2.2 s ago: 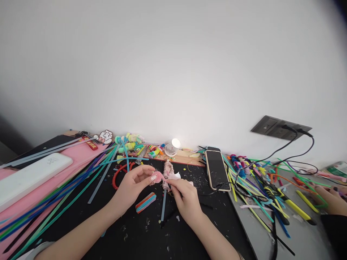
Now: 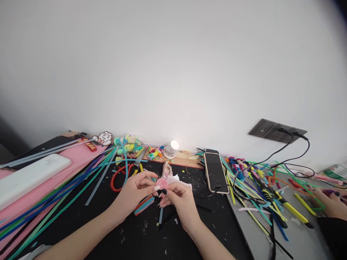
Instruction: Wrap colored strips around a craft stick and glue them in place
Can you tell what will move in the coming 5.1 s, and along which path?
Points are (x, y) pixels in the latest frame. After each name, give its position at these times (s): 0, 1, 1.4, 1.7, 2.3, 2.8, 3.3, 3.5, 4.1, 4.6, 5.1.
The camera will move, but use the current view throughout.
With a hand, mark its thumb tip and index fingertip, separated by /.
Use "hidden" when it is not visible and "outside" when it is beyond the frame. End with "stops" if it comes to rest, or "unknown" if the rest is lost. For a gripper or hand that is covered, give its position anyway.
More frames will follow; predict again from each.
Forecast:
pink pipe cleaner coil: (162, 184) (160, 185) (172, 175) (173, 174) (173, 174) (173, 174) (170, 176) (161, 185) (161, 189) stops
blue and yellow pipe cleaner figure: (151, 180) (151, 180) (151, 180) (151, 180) (151, 180) (151, 180) (151, 180) (152, 185) (154, 189) (153, 188) (153, 185)
left hand: (159, 187)/(157, 179) (158, 189)/(157, 182) (151, 176)/(148, 186) (147, 169)/(141, 184) (148, 173)/(147, 173) (141, 165)/(142, 170) (150, 182)/(152, 176) (152, 187)/(157, 183) (155, 189)/(163, 188) (155, 189)/(162, 177) (154, 189)/(160, 176)
right hand: (163, 189)/(163, 193) (162, 188)/(162, 192) (174, 178)/(174, 182) (175, 178)/(175, 182) (174, 178)/(174, 182) (174, 178)/(175, 183) (170, 181)/(172, 187) (164, 189)/(165, 195) (163, 192)/(165, 195) stops

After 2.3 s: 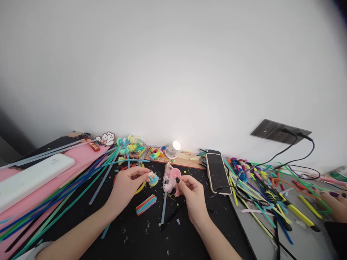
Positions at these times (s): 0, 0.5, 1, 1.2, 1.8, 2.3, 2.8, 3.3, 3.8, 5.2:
pink pipe cleaner coil: (175, 175) (175, 175) (172, 177) (164, 185) (163, 189) (164, 188) (164, 188) (170, 180) (166, 185) (164, 184)
blue and yellow pipe cleaner figure: (153, 179) (153, 179) (153, 180) (155, 185) (157, 190) (156, 188) (156, 185) stops
left hand: (150, 173)/(149, 173) (144, 165)/(145, 170) (152, 182)/(155, 176) (154, 187)/(160, 183) (158, 189)/(166, 188) (158, 189)/(164, 177) (156, 190)/(163, 176) (161, 191)/(163, 175) (162, 191)/(165, 185) (160, 188)/(161, 182)
right hand: (177, 178)/(177, 183) (176, 179)/(177, 183) (173, 181)/(174, 187) (167, 189)/(168, 195) (165, 192)/(167, 196) (166, 191)/(168, 196) (165, 192)/(169, 197) (174, 187)/(173, 193) (173, 190)/(167, 190) (173, 190)/(167, 184)

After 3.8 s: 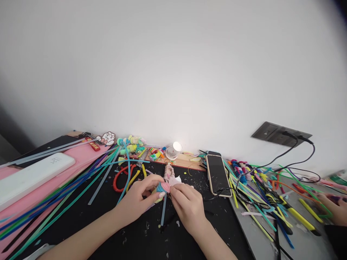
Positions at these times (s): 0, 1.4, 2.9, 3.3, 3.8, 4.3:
pink pipe cleaner coil: (166, 186) (165, 185) (180, 173) (182, 175) hidden hidden
blue and yellow pipe cleaner figure: (160, 188) (159, 187) (149, 174) (149, 176) (149, 176) (147, 173)
left hand: (163, 192)/(165, 186) (160, 189)/(162, 183) (151, 177)/(149, 166) (155, 178)/(154, 168) (155, 176)/(155, 175) (152, 173)/(153, 178)
right hand: (173, 191)/(167, 191) (174, 191)/(167, 185) (192, 176)/(187, 172) (190, 180)/(186, 172) (181, 193)/(177, 177) (181, 194)/(177, 177)

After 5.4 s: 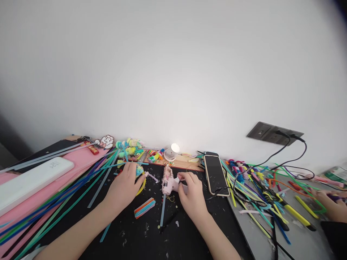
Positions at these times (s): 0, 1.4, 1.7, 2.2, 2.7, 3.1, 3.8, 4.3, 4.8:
blue and yellow pipe cleaner figure: (139, 170) hidden (153, 192) (148, 185) (141, 185) (140, 183) (140, 181) (141, 175) (142, 175)
red and yellow scissors: (137, 182) hidden (169, 183) (178, 182) (177, 180) (179, 179) (174, 181) stops
right hand: (183, 184)/(178, 177) (163, 196)/(160, 189) (160, 198)/(165, 189) (176, 183)/(176, 182) (173, 184)/(182, 184) (175, 185)/(183, 185) (173, 191)/(180, 188) (175, 189)/(180, 177) (176, 187)/(179, 178)

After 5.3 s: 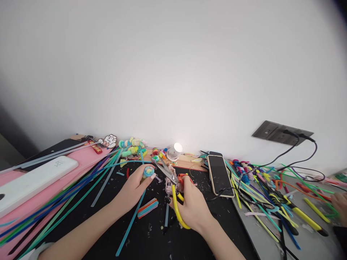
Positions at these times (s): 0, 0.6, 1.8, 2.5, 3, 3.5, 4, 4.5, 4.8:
red and yellow scissors: (176, 188) (171, 193) (171, 193) (173, 193) (171, 193) (172, 196) (176, 190) (171, 193) (172, 193)
left hand: (154, 173)/(154, 173) (152, 177)/(153, 179) (152, 177)/(152, 179) (154, 178)/(155, 179) (153, 177)/(156, 174) (154, 178)/(153, 182) (154, 175)/(157, 170) (155, 179)/(151, 180) (154, 178)/(150, 180)
right hand: (173, 199)/(178, 188) (170, 201)/(177, 197) (169, 204)/(177, 199) (175, 198)/(181, 202) (169, 203)/(177, 193) (167, 204)/(176, 204) (171, 198)/(178, 192) (168, 202)/(176, 195) (169, 201)/(176, 198)

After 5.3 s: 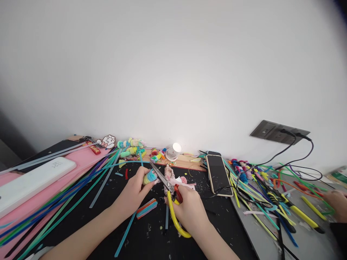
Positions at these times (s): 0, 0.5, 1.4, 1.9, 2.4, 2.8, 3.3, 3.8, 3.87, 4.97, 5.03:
red and yellow scissors: (171, 194) (170, 193) (175, 189) (170, 195) (176, 188) (170, 196) stops
left hand: (153, 179)/(149, 181) (154, 179)/(151, 179) (153, 177)/(152, 180) (153, 179)/(151, 183) (154, 178)/(149, 180) (155, 180)/(152, 183) (155, 180)/(154, 182) stops
right hand: (169, 198)/(176, 202) (169, 201)/(175, 196) (172, 198)/(178, 192) (167, 202)/(175, 198) (171, 196)/(176, 194) (166, 203)/(173, 199) (166, 204)/(174, 196) (167, 203)/(174, 197) (168, 202)/(175, 197) (169, 201)/(179, 206) (169, 200)/(178, 203)

